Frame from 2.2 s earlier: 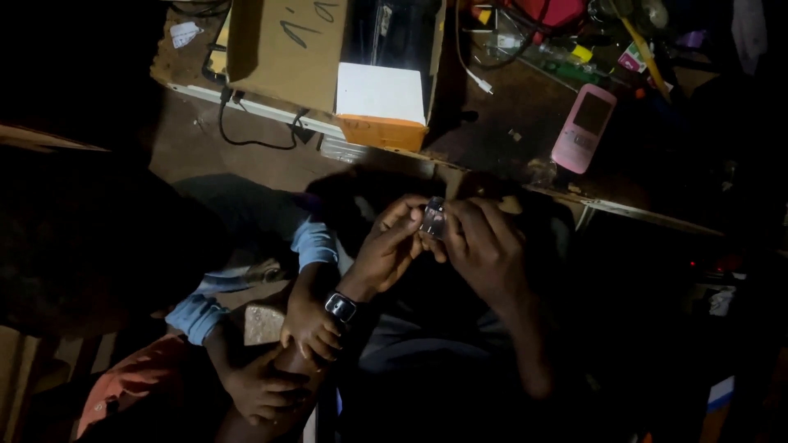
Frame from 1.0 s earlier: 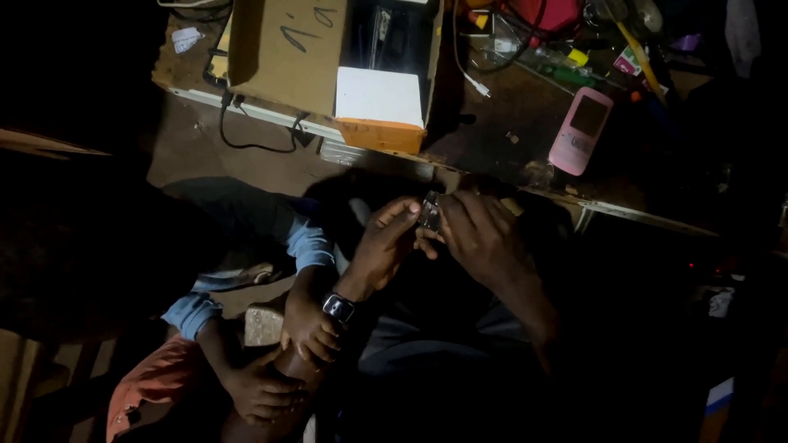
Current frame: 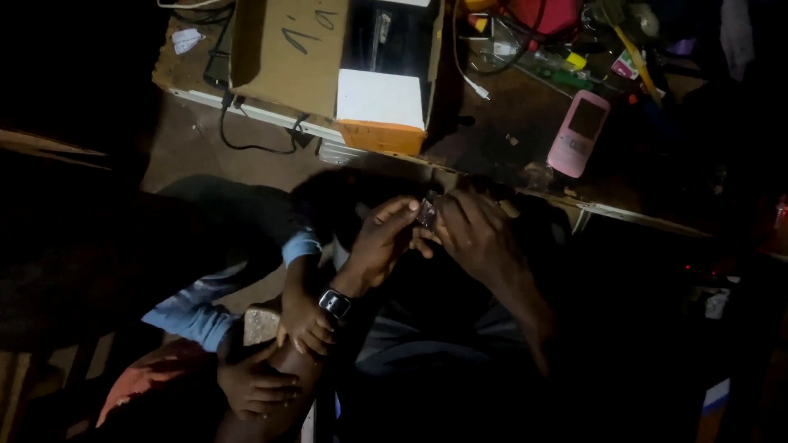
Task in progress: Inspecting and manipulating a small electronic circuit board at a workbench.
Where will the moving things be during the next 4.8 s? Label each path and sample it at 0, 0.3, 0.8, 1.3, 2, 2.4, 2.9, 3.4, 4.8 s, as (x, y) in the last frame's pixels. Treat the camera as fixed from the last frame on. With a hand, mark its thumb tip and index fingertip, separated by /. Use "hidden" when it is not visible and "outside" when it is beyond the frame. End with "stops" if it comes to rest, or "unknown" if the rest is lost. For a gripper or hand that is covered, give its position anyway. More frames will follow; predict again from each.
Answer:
small circuit board: (426, 213) (426, 212) (432, 217) (435, 222) (438, 224) (438, 222) (440, 223) (437, 220) (410, 204)
orange and white cardboard box: (374, 68) (374, 68) (374, 68) (374, 68) (374, 68) (374, 68) (374, 68) (374, 68) (411, 53)
left hand: (418, 205)/(428, 208) (418, 206)/(429, 209) (420, 207)/(431, 207) (422, 210)/(443, 204) (426, 211)/(445, 206) (427, 210)/(444, 202) (431, 211)/(449, 203) (428, 208)/(442, 219) (393, 189)/(401, 202)
right hand: (438, 208)/(441, 205) (442, 201)/(442, 204) (445, 206)/(447, 196) (445, 210)/(449, 199) (454, 205)/(450, 196) (456, 202)/(452, 195) (460, 200)/(455, 196) (466, 198)/(459, 193) (423, 128)/(453, 64)

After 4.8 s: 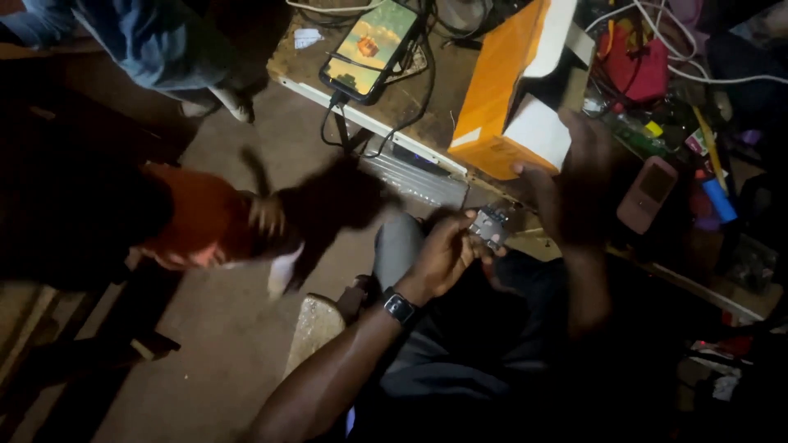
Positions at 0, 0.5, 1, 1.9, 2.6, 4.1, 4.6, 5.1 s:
small circuit board: (489, 228) (489, 226) (482, 224) (484, 224) (486, 226) (500, 257) stops
orange and white cardboard box: (523, 92) (526, 95) (525, 92) (520, 83) (525, 86) (485, 80) stops
left hand: (477, 210)/(479, 224) (474, 211)/(486, 222) (464, 211)/(485, 217) (461, 213)/(485, 218) (463, 215)/(489, 218) (479, 239)/(513, 242) (484, 242)/(512, 240) (490, 249)/(513, 246)
right hand: (514, 160)/(561, 110) (517, 167)/(571, 117) (517, 166)/(569, 115) (511, 159)/(552, 111) (522, 163)/(566, 117) (526, 260)/(535, 235) (533, 255)/(535, 238) (534, 255)/(531, 242)

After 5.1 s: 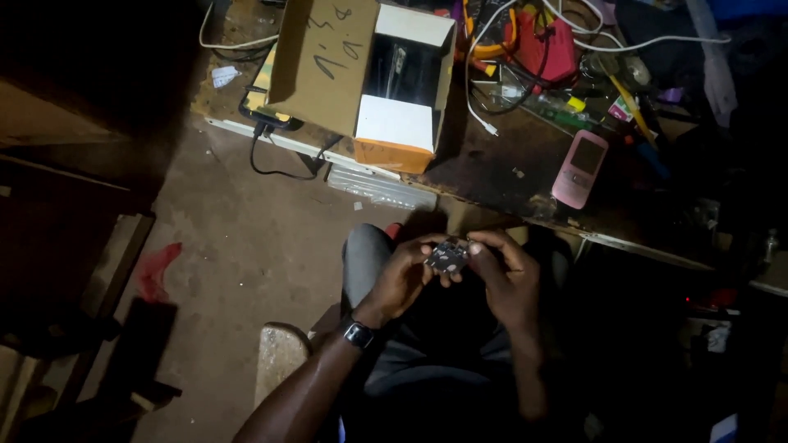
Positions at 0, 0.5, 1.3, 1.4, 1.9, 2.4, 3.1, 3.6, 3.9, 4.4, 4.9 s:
small circuit board: (447, 257) (445, 258) (432, 256) (418, 249) (417, 253) (419, 252) (421, 253) (420, 253) (418, 253) (348, 232) (328, 215)
tiny electronic component: hidden (472, 241) (475, 239) (472, 242) (455, 249) (454, 249) (453, 252) (453, 251) (449, 249) hidden hidden
black cable: (319, 135) (319, 135) (319, 135) (319, 135) (319, 135) (319, 135) (319, 135) (319, 135) (319, 135) (319, 135) (254, 91)
left hand: (432, 249)/(459, 241) (428, 244)/(459, 240) (417, 238)/(455, 244) (435, 249)/(453, 249) (458, 258)/(457, 251) (454, 256)/(453, 255) (454, 256)/(454, 257) (454, 256)/(454, 257) (449, 255)/(449, 254) (390, 208)/(385, 208) (351, 206)/(348, 206)
right hand: (475, 246)/(472, 235) (477, 243)/(476, 234) (484, 250)/(485, 236) (478, 253)/(479, 238) (461, 260)/(464, 247) (462, 262)/(466, 246) (462, 260)/(461, 248) (460, 258)/(456, 248) (457, 254)/(456, 241) (315, 202)/(310, 195) (269, 99)/(244, 77)

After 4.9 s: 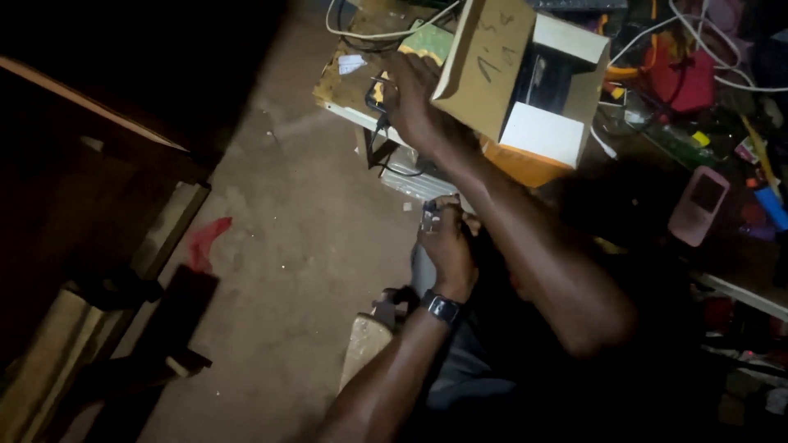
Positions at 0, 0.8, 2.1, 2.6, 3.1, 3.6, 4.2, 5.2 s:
small circuit board: (432, 215) (440, 216) (447, 216) (451, 217) (453, 217) (469, 214) (513, 263) (526, 270)
black cable: (384, 84) (417, 121) hidden (426, 138) stops
left hand: (456, 209)/(455, 209) (462, 201)/(458, 198) (473, 210)/(475, 215) (476, 210)/(474, 211) (475, 206)/(477, 210) (504, 224)/(503, 218) (553, 271)/(549, 271) (562, 279)/(558, 285)
right hand: (395, 93)/(378, 69) (430, 143)/(420, 129) (386, 76)/(386, 55) (348, 50)/(370, 47) (340, 95)/(347, 93) (504, 248)/(494, 236) (566, 277)/(565, 260) (566, 278)/(557, 268)

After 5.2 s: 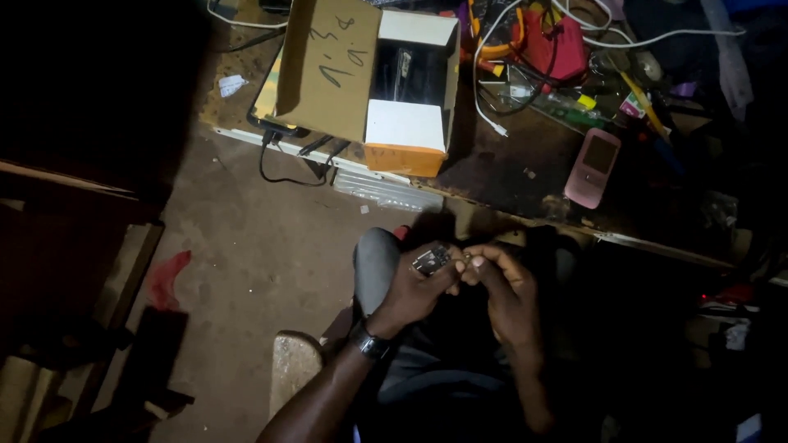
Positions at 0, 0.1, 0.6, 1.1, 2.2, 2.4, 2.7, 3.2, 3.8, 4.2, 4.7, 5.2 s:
small circuit board: (431, 260) (431, 260) (433, 261) (430, 258) (428, 255) (428, 254) (429, 255) (419, 245) (443, 269) (446, 269) (444, 273) (453, 272)
tiny electronic component: (468, 258) (468, 259) (470, 260) (466, 257) (472, 260) (472, 261) (471, 264) (490, 255) (501, 257) (501, 261) (476, 269) (467, 272)
left hand: (465, 262)/(464, 268) (465, 262)/(464, 269) (468, 265)/(469, 267) (466, 264)/(465, 262) (465, 260)/(464, 259) (464, 259)/(461, 259) (462, 257)/(459, 258) (448, 235)/(458, 248) (474, 263)/(484, 257) (439, 248)/(468, 256) (424, 243)/(458, 253) (434, 243)/(459, 262)
right hand: (476, 260)/(469, 251) (477, 260)/(468, 252) (477, 261)/(468, 255) (472, 263)/(471, 250) (481, 259)/(476, 252) (482, 263)/(477, 255) (478, 266)/(472, 258) (496, 258)/(488, 250) (506, 261)/(498, 253) (508, 264)/(504, 254) (484, 276)/(486, 265) (477, 277)/(475, 267)

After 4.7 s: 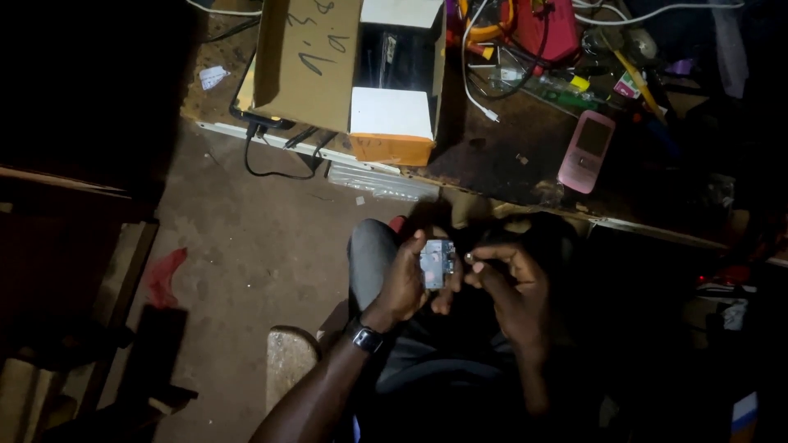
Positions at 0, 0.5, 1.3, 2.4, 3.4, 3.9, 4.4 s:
left hand: (416, 233)/(451, 242) (426, 233)/(452, 251) (446, 255)/(456, 253) (456, 261)/(458, 256) (454, 262)/(456, 260) (452, 262)/(453, 259) (439, 257)/(447, 248)
right hand: (477, 265)/(479, 254) (469, 266)/(467, 256) (463, 267)/(470, 258) (471, 273)/(478, 262) (462, 271)/(468, 268) (459, 271)/(465, 269) (459, 274)/(462, 264)

